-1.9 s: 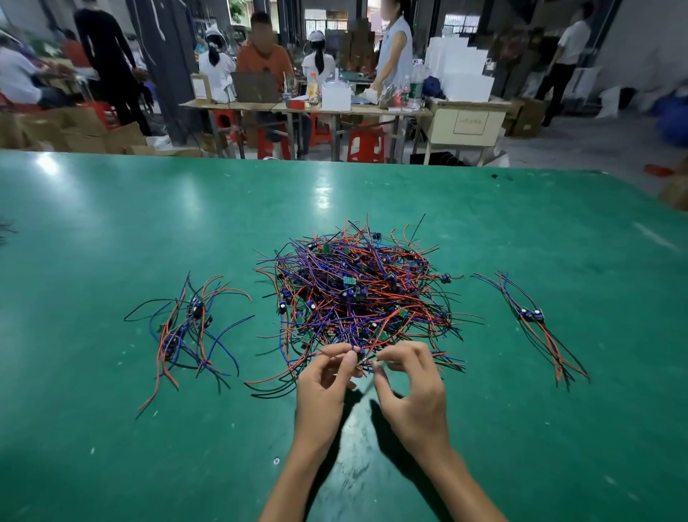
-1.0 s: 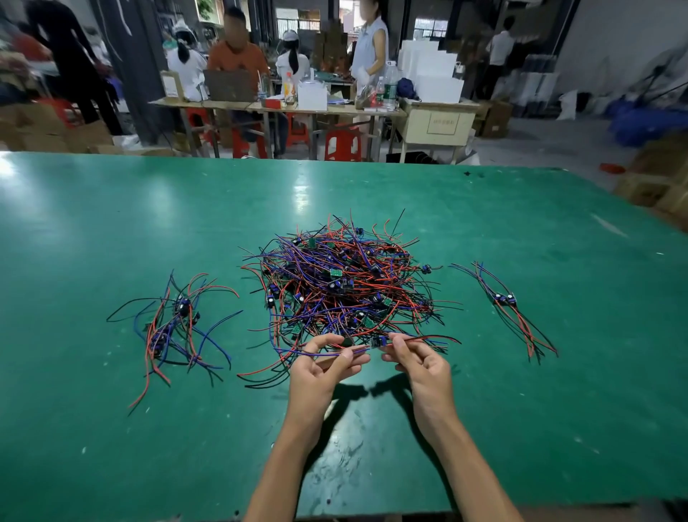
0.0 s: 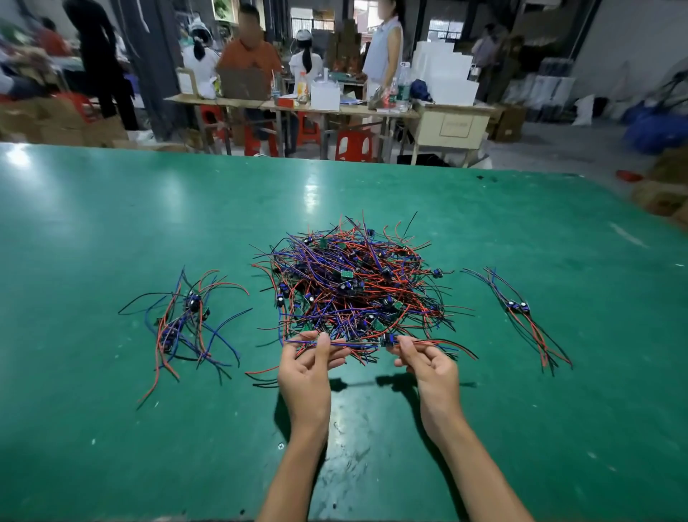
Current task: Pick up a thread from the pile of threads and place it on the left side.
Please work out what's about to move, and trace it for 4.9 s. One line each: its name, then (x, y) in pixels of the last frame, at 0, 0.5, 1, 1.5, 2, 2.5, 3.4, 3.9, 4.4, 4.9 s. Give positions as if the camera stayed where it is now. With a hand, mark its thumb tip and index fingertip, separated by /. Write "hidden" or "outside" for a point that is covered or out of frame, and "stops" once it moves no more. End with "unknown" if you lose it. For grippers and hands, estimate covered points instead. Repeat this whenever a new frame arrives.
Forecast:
small circuit board with red, black and purple wires: (387, 339) (392, 335) (389, 341) (389, 347) (400, 343) (381, 386) (380, 398) (354, 339) (354, 339) (363, 347)
left hand: (322, 334)/(318, 338) (322, 332)/(322, 336) (353, 347)/(352, 339) (347, 348)/(347, 338) (360, 363)/(351, 338) (388, 366)/(397, 356) (389, 381)/(404, 391) (341, 324)/(354, 319) (338, 322)/(350, 324) (351, 330)/(355, 331)
right hand: (402, 340)/(399, 345) (413, 336)/(405, 336) (414, 338)/(401, 341) (413, 346)/(403, 340) (422, 341)/(409, 341) (382, 344)/(379, 349) (408, 311)/(392, 318) (364, 370)/(372, 348) (372, 364)/(368, 342) (386, 341)/(375, 339)

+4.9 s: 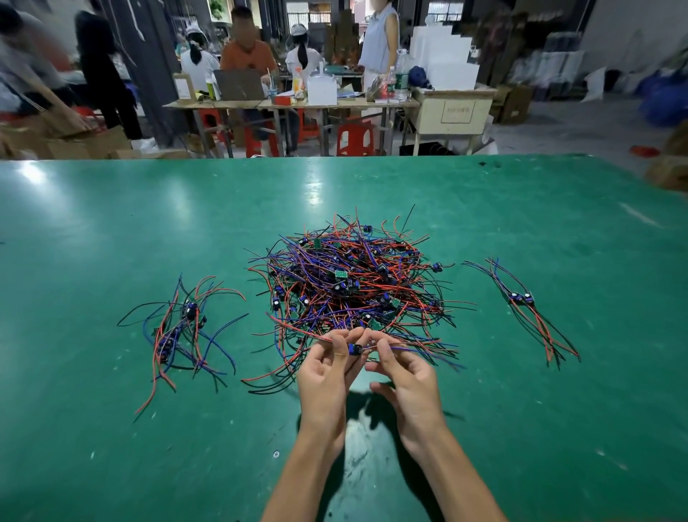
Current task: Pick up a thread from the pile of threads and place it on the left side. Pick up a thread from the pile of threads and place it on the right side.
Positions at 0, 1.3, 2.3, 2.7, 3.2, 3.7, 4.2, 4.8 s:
small circuit board with red, black and purple wires: (355, 350) (385, 389) (382, 397) (385, 397) (386, 398) (389, 384) (378, 365) (387, 375)
left hand: (342, 334)/(348, 333) (387, 377)/(402, 378) (384, 373)/(400, 381) (387, 376)/(399, 394) (388, 379)/(400, 390) (367, 385)/(382, 371) (360, 385)/(369, 371) (364, 372)/(365, 378)
right hand: (378, 343)/(367, 341) (396, 346)/(383, 345) (384, 357)/(368, 362) (400, 339)/(385, 344) (408, 323)/(390, 325) (415, 342)/(402, 342) (414, 350)/(405, 339) (421, 344)/(411, 347)

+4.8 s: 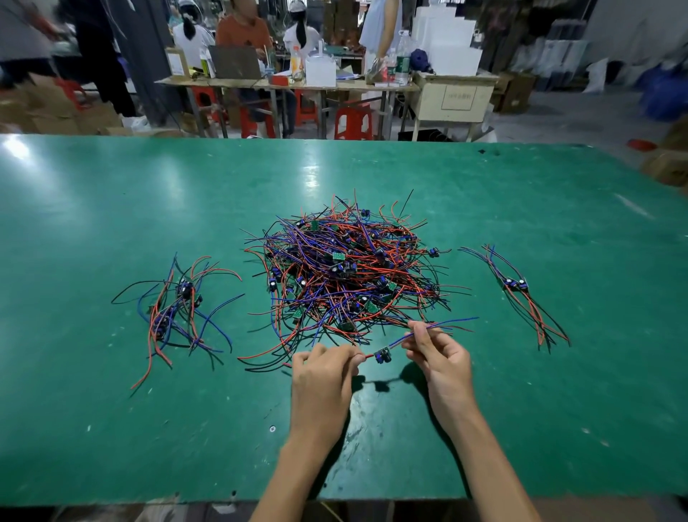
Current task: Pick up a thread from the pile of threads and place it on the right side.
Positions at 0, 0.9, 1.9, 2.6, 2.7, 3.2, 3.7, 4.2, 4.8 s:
small circuit board with red, black and purple wires: (383, 355) (442, 310) (495, 285) stops
small dark module with thin wire: (433, 252) (433, 252) (434, 258) (425, 288) (384, 321) (325, 339) (261, 327) (195, 314) (195, 314)
left hand: (360, 352)/(361, 358) (366, 356)/(363, 365) (313, 333)/(325, 343) (346, 335)/(360, 346) (353, 337)/(368, 337) (315, 334)/(330, 333) (205, 314)/(193, 299) (252, 301)/(256, 288) (347, 337)/(346, 332)
right hand: (417, 325)/(407, 329) (448, 281)/(440, 280) (432, 261)/(432, 257) (425, 289)/(423, 283) (383, 326)/(380, 317) (354, 366)/(348, 359) (358, 363)/(353, 368) (356, 332)/(360, 314) (366, 335)/(368, 333)

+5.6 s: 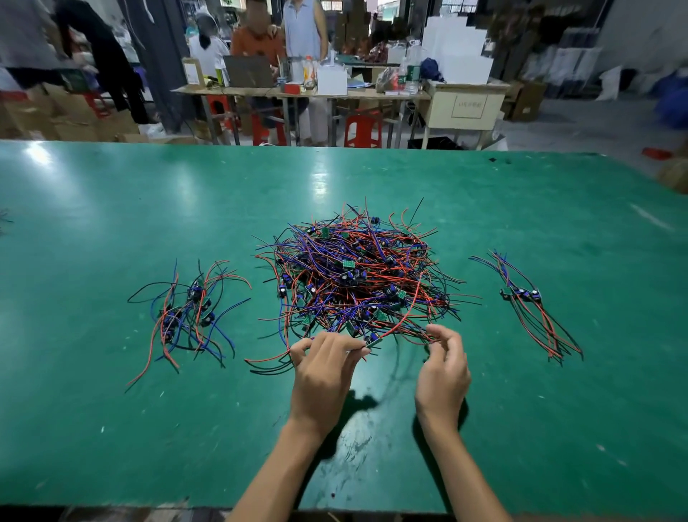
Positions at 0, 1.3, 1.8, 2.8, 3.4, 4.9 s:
small circuit board with red, black and purple wires: (365, 346) (397, 349) (391, 361) (392, 370) (378, 367) (390, 336)
left hand: (361, 344)/(359, 346) (374, 362)/(374, 363) (383, 347)/(386, 350) (396, 356)/(404, 365) (397, 356)/(396, 366) (384, 324)/(388, 320)
right hand: (435, 345)/(422, 329) (413, 344)/(415, 340) (407, 346)/(405, 346) (400, 353)/(386, 350) (420, 330)/(403, 327) (416, 338)/(408, 346)

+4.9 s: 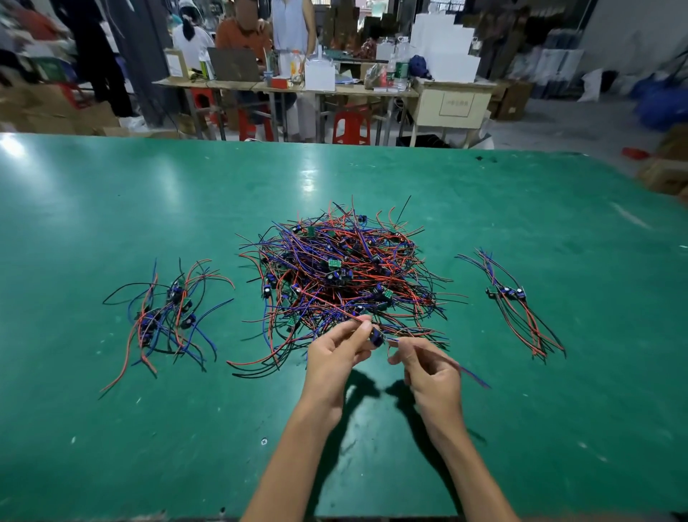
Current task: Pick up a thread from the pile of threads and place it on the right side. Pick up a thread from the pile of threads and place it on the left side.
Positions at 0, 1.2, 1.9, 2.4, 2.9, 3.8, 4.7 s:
small circuit board with red, black and purple wires: (375, 338) (400, 373) (392, 366) (402, 370) (391, 372) stops
left hand: (369, 326)/(374, 321) (390, 361)/(403, 380) (389, 352)/(399, 372) (399, 354)/(408, 368) (392, 362)/(401, 373) (366, 362)/(369, 349) (365, 354)/(377, 349)
right hand: (402, 340)/(394, 347) (404, 352)/(393, 363) (393, 348)/(390, 354) (401, 350)/(389, 349) (408, 332)/(392, 330) (414, 336)/(406, 330) (417, 343)/(410, 343)

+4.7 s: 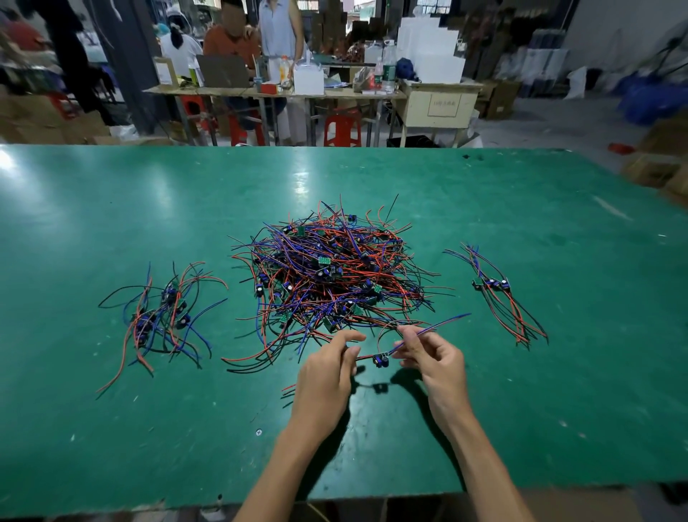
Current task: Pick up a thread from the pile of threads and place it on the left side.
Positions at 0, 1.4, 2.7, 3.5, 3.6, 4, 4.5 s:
small circuit board with red, black and purple wires: (381, 361) (494, 286) stops
small dark module with thin wire: hidden (425, 294) (352, 341) (201, 279) (182, 290) stops
left hand: (355, 345)/(365, 340) (318, 332)/(323, 328) (350, 337)/(362, 345) (215, 288)/(216, 299) (199, 319)/(179, 317) (231, 328)/(224, 322) (218, 309)/(215, 304)
right hand: (404, 332)/(397, 333) (426, 288)/(426, 285) (443, 320)/(432, 314) (398, 345)/(405, 323) (397, 345)/(403, 328) (419, 335)/(414, 333) (445, 330)/(439, 332)

